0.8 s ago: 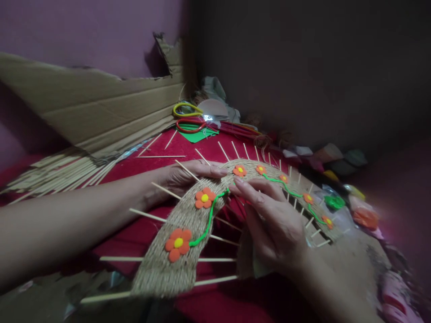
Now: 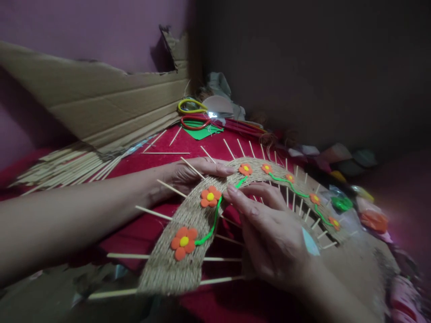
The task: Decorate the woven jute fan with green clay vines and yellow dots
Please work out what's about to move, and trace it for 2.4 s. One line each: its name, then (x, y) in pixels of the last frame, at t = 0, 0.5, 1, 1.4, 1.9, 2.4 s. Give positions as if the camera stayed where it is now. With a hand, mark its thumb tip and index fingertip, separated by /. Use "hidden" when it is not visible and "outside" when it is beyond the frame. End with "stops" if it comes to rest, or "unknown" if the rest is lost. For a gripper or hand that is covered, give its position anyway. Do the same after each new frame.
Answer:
woven jute fan with clay flowers: (239, 208) (242, 208) (240, 210) (241, 209) (242, 208) (253, 195)
left hand: (237, 175)/(248, 181) (234, 175)/(248, 182) (233, 177)/(247, 182) (231, 176)/(242, 179) (231, 176)/(240, 184) (225, 155)/(240, 180)
right hand: (248, 218)/(227, 190) (246, 232)/(217, 207) (249, 225)/(221, 199) (248, 229)/(221, 203) (243, 242)/(215, 216) (239, 245)/(218, 211)

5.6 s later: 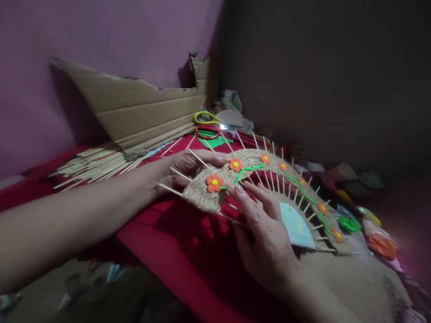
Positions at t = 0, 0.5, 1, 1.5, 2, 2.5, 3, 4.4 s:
woven jute fan with clay flowers: (268, 193) (270, 190) (271, 189) (274, 188) (278, 186) (277, 187) (276, 186) (274, 191)
right hand: (243, 218)/(233, 188) (242, 219)/(242, 183) (242, 220)/(241, 186) (240, 222)/(238, 186) (236, 225)/(232, 189) (230, 225)/(249, 175) (232, 228)/(252, 178) (247, 203)/(279, 160)

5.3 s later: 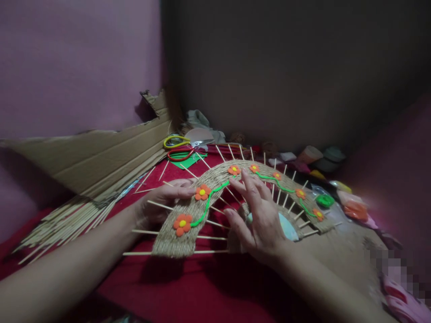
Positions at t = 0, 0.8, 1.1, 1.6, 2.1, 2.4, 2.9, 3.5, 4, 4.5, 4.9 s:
woven jute fan with clay flowers: (237, 199) (239, 198) (238, 198) (237, 195) (225, 186) (234, 184) (248, 193) (252, 189) (251, 191) stops
left hand: (198, 194)/(214, 190) (198, 196)/(215, 189) (198, 196)/(212, 191) (196, 194)/(210, 184) (175, 180)/(189, 170) (171, 157)/(188, 157) (169, 162)/(174, 159) (215, 215)/(221, 204) (214, 206)/(221, 206) (193, 182)/(203, 169) (209, 195)/(215, 176)
right hand: (230, 209)/(243, 167) (230, 203)/(239, 168) (239, 198)/(248, 164) (259, 237)/(250, 188) (259, 228)/(239, 201) (264, 225)/(248, 198) (256, 224)/(251, 202) (262, 234)/(263, 231) (263, 250)/(268, 252) (273, 239)/(271, 247) (277, 234)/(262, 210)

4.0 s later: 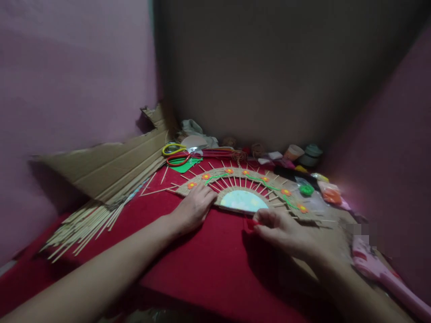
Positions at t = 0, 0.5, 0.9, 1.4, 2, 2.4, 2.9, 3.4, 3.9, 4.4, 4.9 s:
plastic bag of green clay: (306, 189) (306, 189) (306, 189) (306, 189) (306, 189) (306, 189) (306, 189) (306, 189) (302, 180) (294, 189) (274, 220)
left hand: (211, 201)/(217, 201) (191, 181)/(199, 170) (206, 192)/(210, 176) (183, 172)/(181, 158) (193, 182)/(194, 172) (195, 183)/(196, 174) (259, 226)/(272, 226) (273, 246)/(277, 251) (272, 250)/(277, 253) (274, 238)/(274, 240) (263, 213)/(252, 224)
right hand: (252, 230)/(256, 232) (259, 221)/(258, 228) (265, 220)/(252, 201) (266, 216)/(250, 201) (255, 239)/(241, 227) (254, 252)/(246, 257) outside (321, 207)/(311, 207) (300, 182)/(305, 181) (292, 190)/(291, 171) (275, 224)/(271, 190)

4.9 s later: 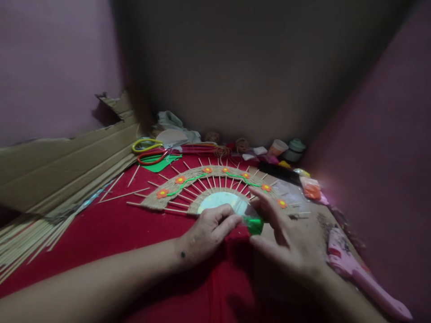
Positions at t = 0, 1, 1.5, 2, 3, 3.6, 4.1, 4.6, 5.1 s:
plastic bag of green clay: (253, 224) (258, 255) (255, 245) (256, 247) (255, 243) (297, 153) (282, 152) (271, 150) (255, 149)
left hand: (240, 219)/(228, 232) (243, 236)/(236, 246) (239, 229)/(233, 240) (239, 231)/(231, 243) (240, 229)/(228, 241) (243, 252)/(227, 264) (242, 254)/(234, 267) stops
right hand: (251, 232)/(248, 194) (247, 228)/(251, 237) (243, 228)/(245, 233) (243, 230)/(245, 236) (246, 223)/(245, 228) (292, 144)/(292, 142) unknown

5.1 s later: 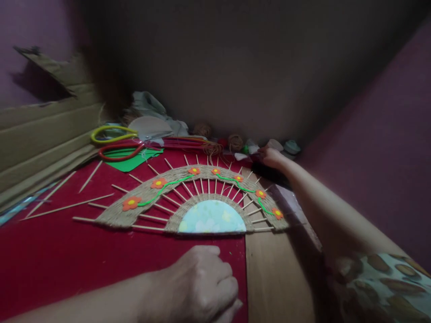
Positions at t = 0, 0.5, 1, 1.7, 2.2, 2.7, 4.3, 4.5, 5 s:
left hand: (236, 297)/(226, 313) (235, 298)/(223, 314) (238, 299)/(231, 311) (242, 296)/(232, 301) (240, 297)/(228, 301) (240, 294)/(227, 301) (233, 280)/(230, 297) (233, 279)/(228, 297) (230, 280)/(226, 296)
right hand: (255, 153)/(256, 152) (266, 153)/(267, 152) (296, 157)/(298, 157) (308, 179)/(311, 177) (295, 181)/(307, 191) (294, 189)/(302, 192) unknown

